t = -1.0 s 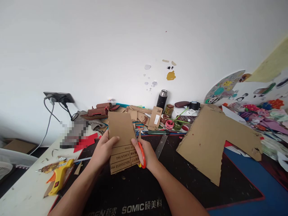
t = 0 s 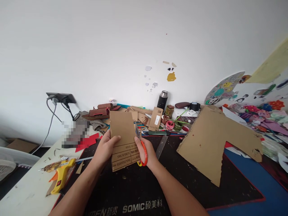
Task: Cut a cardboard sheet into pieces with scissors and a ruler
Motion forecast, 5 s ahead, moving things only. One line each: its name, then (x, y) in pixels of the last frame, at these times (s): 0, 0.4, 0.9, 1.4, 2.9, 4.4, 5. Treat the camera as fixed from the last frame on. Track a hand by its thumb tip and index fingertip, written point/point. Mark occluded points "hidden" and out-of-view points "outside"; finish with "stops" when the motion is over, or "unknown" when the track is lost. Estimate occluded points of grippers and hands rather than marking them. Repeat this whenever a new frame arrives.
rectangular printed cardboard piece: (124, 140) (123, 135) (128, 136) (128, 139) (131, 151) (94, 126) (94, 125)
scissors with orange and yellow handles: (142, 148) (147, 140) (147, 143) (148, 140) (158, 136) (138, 148) (134, 151)
left hand: (122, 135)/(121, 130) (118, 129)/(119, 128) (123, 130)/(122, 133) (125, 131)/(126, 134) (131, 139)/(131, 141) (115, 127)/(115, 130) (112, 125)/(111, 126)
right hand: (134, 136)/(136, 147) (142, 130)/(140, 138) (141, 132)/(141, 144) (143, 129)/(143, 141) (152, 126)/(155, 136) (137, 138)/(127, 141) (127, 145)/(125, 147)

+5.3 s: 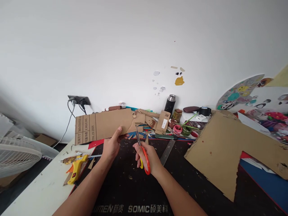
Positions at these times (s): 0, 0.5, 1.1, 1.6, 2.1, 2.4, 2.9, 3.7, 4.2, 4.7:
rectangular printed cardboard piece: (106, 126) (107, 126) (106, 126) (106, 126) (107, 126) (108, 127) (108, 128) (108, 128) (110, 128) (113, 129)
left hand: (123, 127)/(121, 127) (124, 127)/(122, 127) (122, 127)/(122, 128) (122, 127)/(121, 127) (124, 128)/(123, 129) (125, 129)/(123, 130) (126, 129)/(123, 129) (126, 129)/(123, 127) (129, 131)/(126, 130) (131, 132)/(126, 125)
right hand: (135, 145)/(132, 148) (134, 145)/(132, 149) (134, 144)/(133, 149) (134, 144)/(133, 150) (134, 144)/(135, 151) (135, 143)/(137, 152) (136, 143)/(140, 152) (134, 145)/(137, 151) (135, 144)/(136, 147) (136, 142)/(139, 151)

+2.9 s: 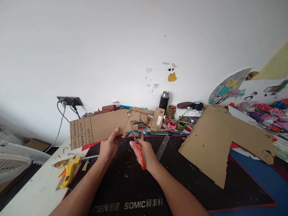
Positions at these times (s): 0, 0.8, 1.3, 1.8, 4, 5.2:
rectangular printed cardboard piece: (100, 128) (101, 128) (103, 128) (106, 129) (109, 131) (104, 130)
left hand: (119, 128)/(117, 128) (119, 128)/(116, 126) (122, 130)/(120, 129) (124, 131)/(120, 124) (127, 132)/(123, 126) (124, 131)/(121, 129)
right hand: (130, 141)/(135, 150) (128, 143)/(132, 149) (129, 142)/(131, 145) (131, 140)/(134, 149) (133, 139)/(136, 148) (135, 139)/(135, 146)

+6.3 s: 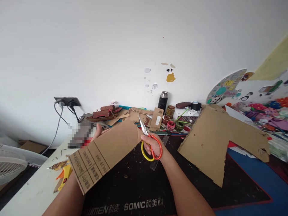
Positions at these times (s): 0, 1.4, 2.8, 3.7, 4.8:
rectangular printed cardboard piece: (107, 151) (122, 151) (127, 157) (129, 158) (123, 161)
scissors with orange and yellow handles: (149, 142) (142, 148) (143, 146) (144, 146) (148, 140)
left hand: (117, 131)/(122, 131) (116, 127)/(117, 127) (123, 130)/(122, 128) (124, 131)/(123, 129) (123, 133)/(123, 131)
right hand: (141, 135)/(145, 141) (135, 140)/(130, 147) (133, 139)/(135, 144) (135, 137)/(139, 146) (141, 131)/(142, 138)

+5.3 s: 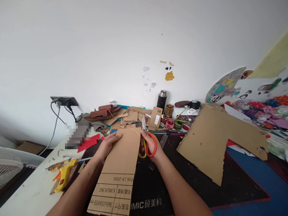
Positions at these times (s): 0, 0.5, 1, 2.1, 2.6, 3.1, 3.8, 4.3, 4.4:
rectangular printed cardboard piece: (119, 166) (124, 158) (108, 123) (128, 125) (108, 121) (98, 120) (103, 123) stops
scissors with orange and yellow handles: (147, 140) (147, 139) (146, 140) (147, 139) (140, 143) (136, 148) stops
left hand: (123, 135)/(122, 133) (121, 132)/(120, 130) (104, 129)/(103, 125) (116, 126)/(123, 128) (109, 126)/(106, 124) (97, 123)/(95, 123) (100, 125)/(99, 125) stops
right hand: (141, 130)/(142, 141) (142, 129)/(140, 138) (141, 129)/(137, 135) (139, 132)/(141, 137) (135, 135)/(130, 138) (129, 141)/(126, 144) (126, 145)/(128, 149) stops

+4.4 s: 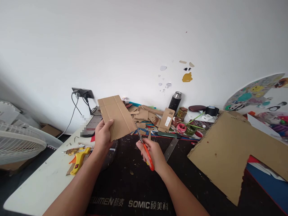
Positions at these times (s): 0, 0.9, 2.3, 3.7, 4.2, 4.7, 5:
rectangular printed cardboard piece: (117, 118) (117, 117) (118, 118) (142, 120) (130, 109) (141, 148) (142, 138)
scissors with orange and yellow handles: (144, 149) (145, 149) (146, 149) (158, 141) (160, 140) stops
left hand: (115, 120)/(113, 119) (115, 119)/(113, 119) (116, 120)/(114, 119) (141, 138)/(139, 132) (134, 129)/(133, 131) (129, 128)/(129, 122) (127, 122)/(132, 122)
right hand: (136, 143)/(137, 147) (137, 143)/(137, 148) (137, 145)/(144, 152) (152, 131)/(154, 138) (158, 128)/(154, 135) unknown

